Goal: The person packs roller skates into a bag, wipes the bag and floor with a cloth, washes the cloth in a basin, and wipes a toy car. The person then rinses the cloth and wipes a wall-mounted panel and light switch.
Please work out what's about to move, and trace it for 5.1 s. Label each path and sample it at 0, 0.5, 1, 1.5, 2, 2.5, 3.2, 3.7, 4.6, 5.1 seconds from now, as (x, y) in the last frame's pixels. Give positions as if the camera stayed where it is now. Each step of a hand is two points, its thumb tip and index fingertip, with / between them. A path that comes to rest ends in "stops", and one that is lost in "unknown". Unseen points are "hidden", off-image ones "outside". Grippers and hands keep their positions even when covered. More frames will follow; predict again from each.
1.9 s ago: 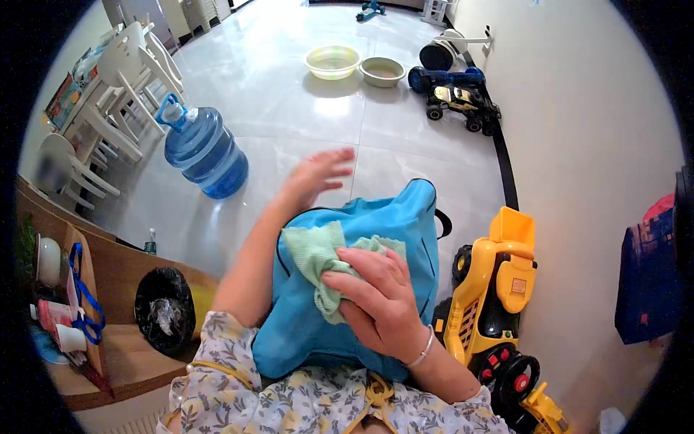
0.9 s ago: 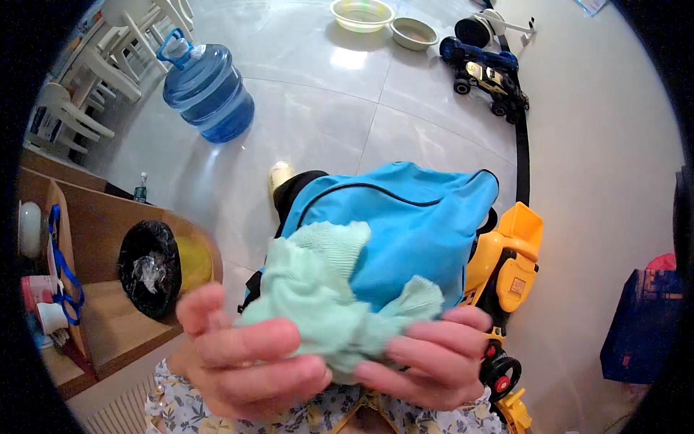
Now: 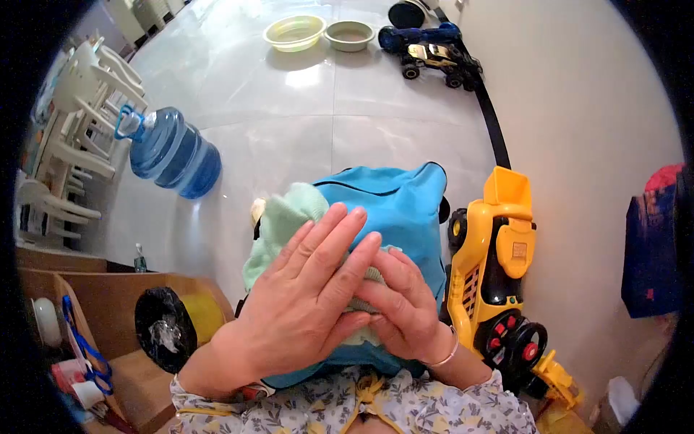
blue bag with black piping: (374, 244) (374, 244) (370, 256) (351, 271) (358, 284) (387, 271) (351, 269) (340, 273) (373, 272) (326, 282)
light green cloth: (293, 233) (385, 198) (442, 249) (366, 304) (429, 325) (442, 215) (457, 185) (447, 195) (510, 283) (383, 318)
left hand: (362, 313)/(372, 235) (427, 261)/(446, 235) (414, 237)/(416, 219) (386, 232)/(380, 227) (384, 243)/(379, 236) (405, 234)/(407, 216) (276, 235)/(283, 227) (262, 237)/(266, 216) (337, 362)/(358, 356) (358, 397)/(377, 388)
right hand: (364, 308)/(353, 281) (443, 224)/(443, 203) (446, 292)/(447, 262) (356, 367)/(350, 358) (418, 335)/(421, 316) (441, 223)/(444, 213) (460, 185)/(447, 181) (436, 206)/(420, 197) (510, 276)/(510, 260) (367, 359)/(356, 322)

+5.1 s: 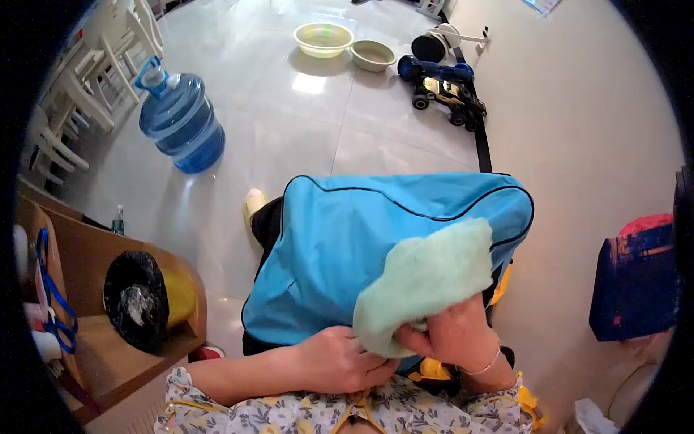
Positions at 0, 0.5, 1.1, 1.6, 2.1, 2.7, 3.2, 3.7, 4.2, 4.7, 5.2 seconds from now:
blue bag with black piping: (363, 250) (299, 267) (346, 243) (409, 242) (438, 255) (545, 251) (539, 253) (522, 256) (519, 258) (522, 265) (522, 265)
light green cloth: (423, 280) (326, 243) (325, 264) (308, 273) (339, 254) (556, 221) (553, 224) (534, 219) (526, 213) (528, 213) (533, 231)
left hand: (377, 370)/(399, 359) (358, 365)/(368, 354) (335, 316)/(321, 245) (291, 281)/(285, 247) (351, 251)/(339, 232) (560, 221)/(557, 200) (553, 220)/(555, 212) (533, 217)/(536, 210) (525, 208)/(524, 204) (523, 214)/(526, 208) (530, 231)/(532, 226)
right hand: (400, 323)/(399, 282) (352, 279)/(332, 248) (376, 279)/(371, 230) (469, 230)/(487, 198) (504, 242)/(504, 228) (566, 291)/(571, 289) (569, 290)/(568, 285) (551, 287)/(554, 287) (547, 297)/(547, 299) (496, 276)/(495, 280) (502, 294)/(500, 297)

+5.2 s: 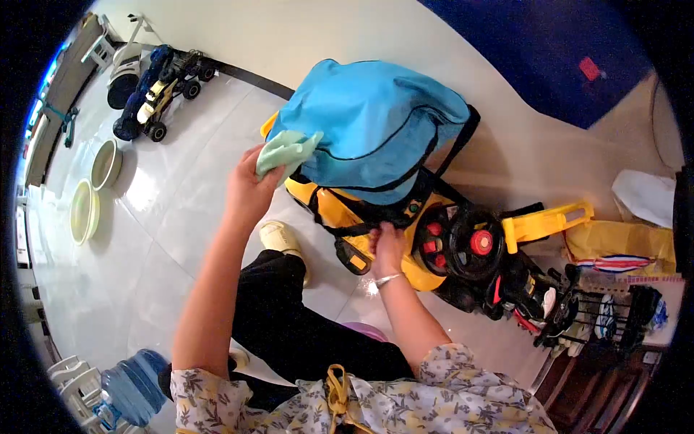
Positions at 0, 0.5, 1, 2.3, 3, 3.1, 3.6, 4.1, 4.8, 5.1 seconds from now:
light green cloth: (286, 152) (368, 198) (246, 296) (192, 249) (221, 156) (255, 145) (192, 131) (225, 97) (200, 105) (148, 168)
left hand: (280, 166)/(277, 149) (361, 209)/(358, 191) (159, 366)/(235, 332) (124, 314)/(127, 310) (163, 227)/(161, 213) (168, 225)/(162, 209) (175, 208)/(159, 199) (175, 206)/(158, 198) (171, 209)/(155, 204) (168, 221)/(154, 215)
right hand: (378, 220)/(380, 226) (442, 197)/(438, 197) (232, 369)/(221, 315) (194, 240)/(199, 235) (219, 168)/(221, 162) (250, 150)/(255, 143) (189, 143)/(189, 140) (220, 103)/(220, 96) (195, 112)/(194, 106) (150, 176)/(146, 172)

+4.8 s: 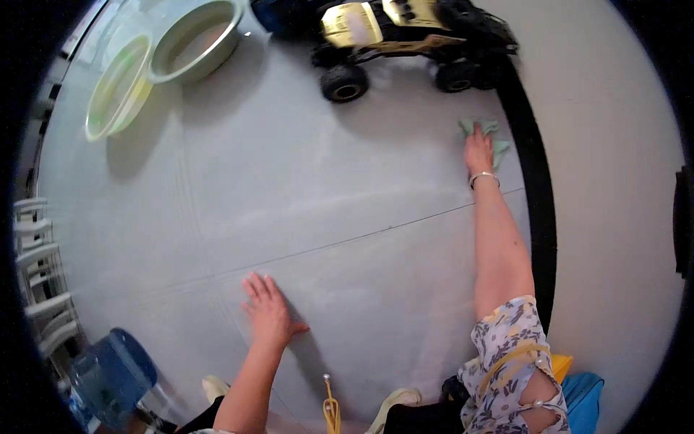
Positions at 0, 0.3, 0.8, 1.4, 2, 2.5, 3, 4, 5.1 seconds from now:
light green cloth: (483, 140) (291, 172) (282, 267) (178, 311) (119, 288) (101, 233) (99, 221) (131, 105) (109, 99)
left hand: (304, 329)/(265, 278) (283, 340)/(248, 291) (172, 380)/(169, 355) (148, 343)/(141, 325) (146, 338)/(143, 324) (144, 341)/(141, 327) (133, 331)/(131, 314) (47, 224)/(50, 199) (103, 103)/(112, 107)
right hand: (462, 137)/(467, 121) (285, 197)/(279, 173) (277, 281)/(270, 256) (180, 326)/(171, 307) (125, 302)/(117, 294) (108, 256)/(106, 248) (106, 238)/(102, 237) (134, 128)/(124, 121) (111, 103)/(117, 94)

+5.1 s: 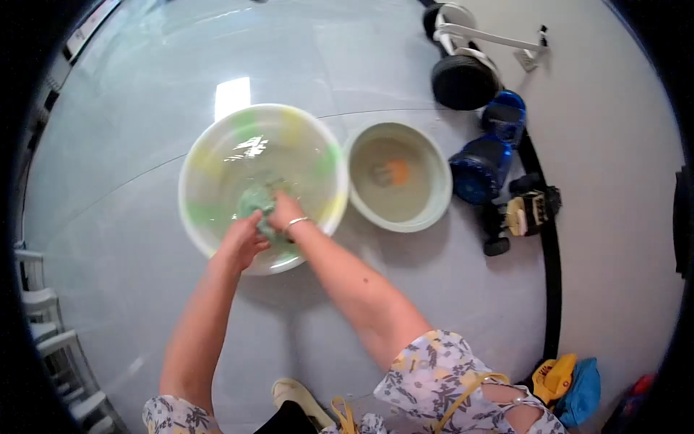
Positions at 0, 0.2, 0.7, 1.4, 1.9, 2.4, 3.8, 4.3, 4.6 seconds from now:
light green cloth: (258, 206) (250, 204) (248, 201) (239, 212) (239, 191) (244, 210) (530, 298) (508, 287) (527, 313)
left hand: (254, 215)/(262, 221) (250, 187)/(272, 201) (247, 197)/(253, 198) (226, 204)/(242, 201) (238, 195)/(248, 198) (237, 209)/(236, 214) (525, 293)/(530, 285) (487, 283)/(491, 274) (502, 285)/(508, 267)
right hand: (269, 219)/(270, 202) (247, 211)/(252, 190) (260, 193)/(262, 190) (216, 227)/(221, 220) (247, 185)/(243, 188) (247, 205)/(249, 215) (538, 297)/(535, 298) (506, 289)/(514, 280) (526, 315)/(532, 309)

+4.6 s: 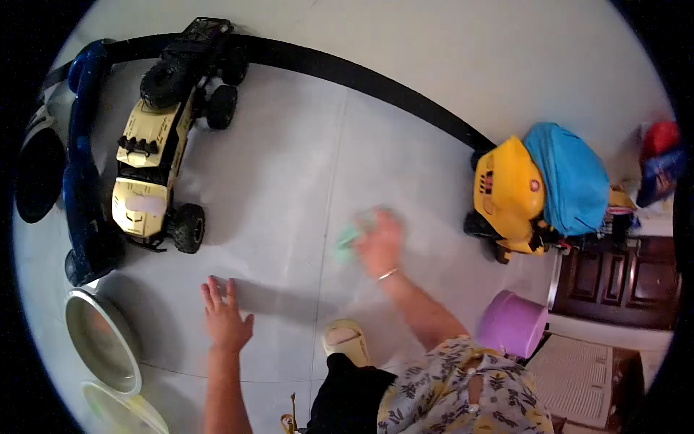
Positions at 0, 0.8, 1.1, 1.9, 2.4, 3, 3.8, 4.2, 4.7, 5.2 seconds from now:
light green cloth: (356, 239) (260, 91) (302, 140) (351, 152) (386, 161) (335, 101) (340, 117) (250, 154) (235, 163) (240, 197)
gold and black toy truck: (168, 141) (168, 141) (168, 141) (249, 183) (261, 194) (264, 197) (254, 204) (262, 200) (258, 219) (263, 231)
left hand: (244, 316)/(227, 282) (233, 322)/(229, 280) (207, 207)/(191, 167) (187, 227)/(172, 127) (239, 226)/(227, 146) (240, 240)/(230, 159) (238, 243)/(228, 165) (233, 251)/(223, 185) (229, 265)/(220, 190) (223, 281)/(232, 222)
right hand: (357, 243)/(360, 222) (264, 109)/(256, 92) (301, 170)/(295, 145) (324, 209)/(315, 187) (398, 161)/(398, 151) (326, 145)/(316, 132) (341, 135)/(341, 121) (237, 211)/(219, 194) (236, 153)/(237, 149) (241, 186)/(236, 183)

